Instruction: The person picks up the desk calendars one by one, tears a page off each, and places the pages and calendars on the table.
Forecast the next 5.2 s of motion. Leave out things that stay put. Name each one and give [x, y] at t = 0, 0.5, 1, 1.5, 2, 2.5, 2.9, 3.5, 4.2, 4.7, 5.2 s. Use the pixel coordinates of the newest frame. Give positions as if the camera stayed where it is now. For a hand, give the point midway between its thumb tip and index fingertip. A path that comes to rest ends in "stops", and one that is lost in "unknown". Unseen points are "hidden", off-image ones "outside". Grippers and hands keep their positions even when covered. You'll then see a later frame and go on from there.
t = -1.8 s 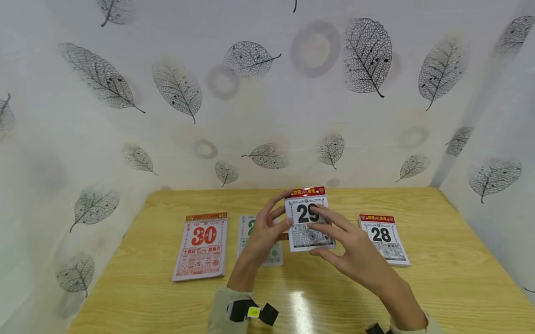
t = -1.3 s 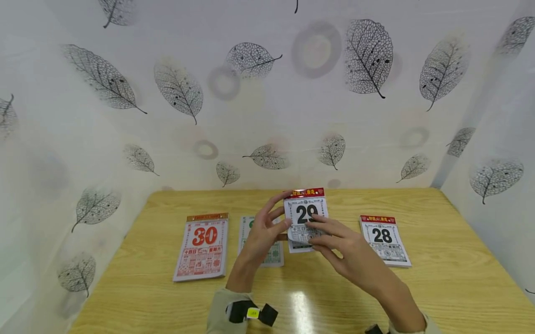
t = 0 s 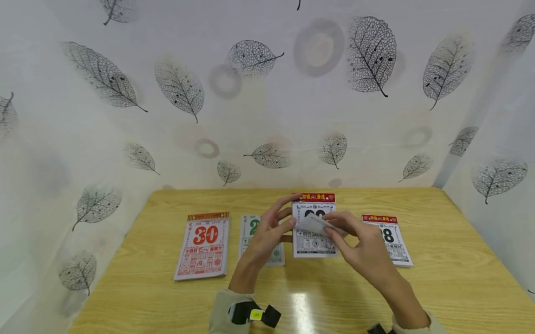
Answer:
small tear-off calendar with red header: [313, 227] [316, 230] [321, 232] [321, 231] [327, 235] stops
black 29 calendar page: [313, 220] [317, 219] [323, 217] [329, 213] [337, 211] [338, 210] [338, 210] [343, 208] [346, 206] [348, 207] [350, 208]
left hand: [297, 206] [300, 207] [304, 209] [305, 212] [311, 214] stops
right hand: [325, 227] [324, 225] [332, 228] [331, 227] [341, 213] [346, 210] [346, 209] [351, 206] [359, 201] stops

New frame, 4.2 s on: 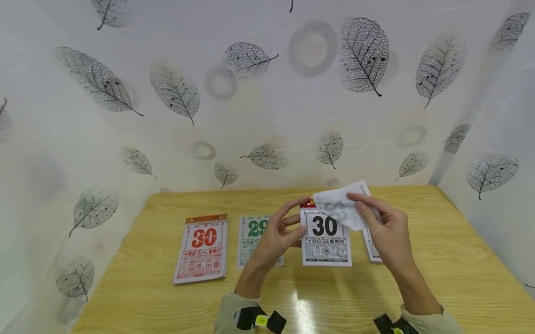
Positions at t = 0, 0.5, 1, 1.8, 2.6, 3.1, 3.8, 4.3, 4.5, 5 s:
small tear-off calendar with red header: [325, 234] [323, 232] [324, 233] [321, 233] [317, 229] [314, 228] [310, 236] [304, 242] stops
black 29 calendar page: [343, 205] [344, 206] [347, 207] [362, 200] [381, 194] [382, 194] [359, 208] [345, 212] [339, 214] [335, 227]
left hand: [307, 214] [307, 215] [308, 215] [306, 215] [300, 211] [298, 209] [295, 217] [292, 226] [292, 227] [295, 229]
right hand: [355, 200] [355, 202] [358, 201] [375, 195] [399, 191] [402, 194] [380, 196] [360, 209] [349, 217] [337, 242]

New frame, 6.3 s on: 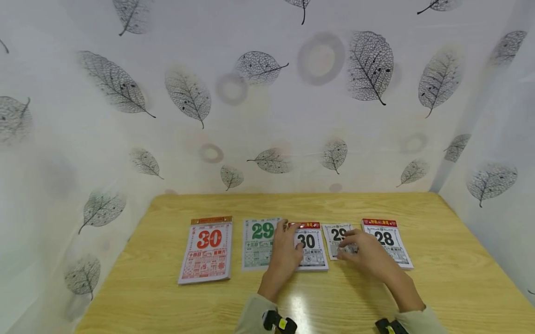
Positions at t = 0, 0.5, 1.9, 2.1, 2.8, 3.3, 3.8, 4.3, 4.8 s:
black 29 calendar page: [340, 240] [363, 244] stops
small tear-off calendar with red header: [387, 243] [387, 243] [392, 242] [392, 241] [404, 242] [410, 237] [415, 235] [423, 227] [413, 226]
black 28 calendar page: [388, 245] [388, 245] [393, 244] [393, 244] [405, 244] [411, 239] [418, 237] [426, 230] [415, 229]
left hand: [301, 235] [305, 232] [374, 244] [375, 242] [372, 248] [379, 240] [378, 237] [373, 218] [365, 212]
right hand: [337, 254] [356, 235] [395, 239] [396, 240] [399, 242] [403, 235] [406, 229] [403, 222] [396, 221]

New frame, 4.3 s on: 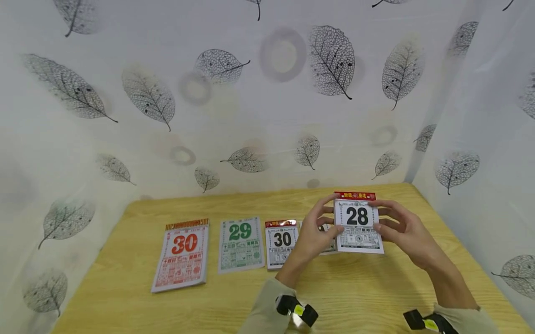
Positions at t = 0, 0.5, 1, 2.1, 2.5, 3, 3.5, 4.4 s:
small tear-off calendar with red header: [358, 223] [347, 223] [334, 213] [301, 213] [299, 212] [299, 213] [303, 215] [310, 225]
black 28 calendar page: [359, 225] [347, 225] [335, 217] [301, 216] [299, 216] [299, 215] [302, 216] [311, 218]
left hand: [342, 213] [333, 207] [318, 199] [284, 199] [281, 197] [281, 199] [284, 199] [293, 204]
right hand: [372, 215] [363, 214] [348, 209] [304, 238] [302, 240] [303, 240] [306, 242] [321, 223]

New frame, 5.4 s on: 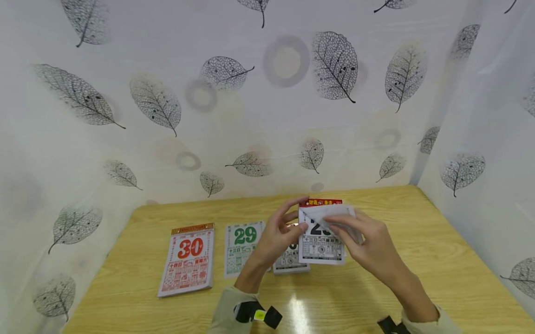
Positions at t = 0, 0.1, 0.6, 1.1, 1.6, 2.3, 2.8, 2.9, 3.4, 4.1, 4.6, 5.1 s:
black 28 calendar page: [328, 215] [330, 216] [336, 216] [339, 214] [343, 212] [348, 210] [361, 206] [364, 205] [368, 204] [381, 201] [401, 197] [398, 201]
right hand: [332, 226] [334, 224] [345, 212] [350, 210] [355, 206] [361, 202] [373, 197] [375, 197] [381, 199] [396, 195] [417, 193] [421, 198]

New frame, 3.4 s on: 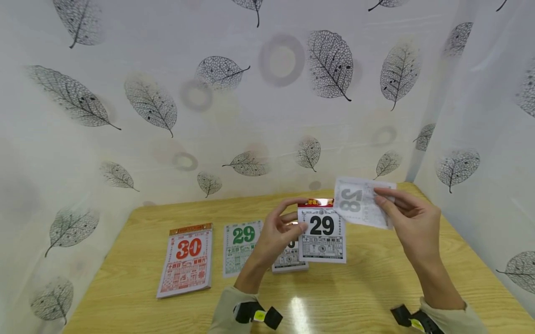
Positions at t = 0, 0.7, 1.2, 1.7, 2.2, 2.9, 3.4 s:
small tear-off calendar with red header: [322, 231] [322, 231] [319, 229] [326, 230] [345, 240] [362, 242] [356, 239]
black 28 calendar page: [364, 202] [377, 198] [397, 194] [394, 198] [392, 209] [387, 220] [385, 235]
left hand: [306, 213] [308, 214] [304, 212] [312, 214] [330, 221] [346, 227] [342, 232]
right hand: [377, 197] [392, 193] [413, 190] [416, 195] [413, 198] [401, 223] [387, 252]

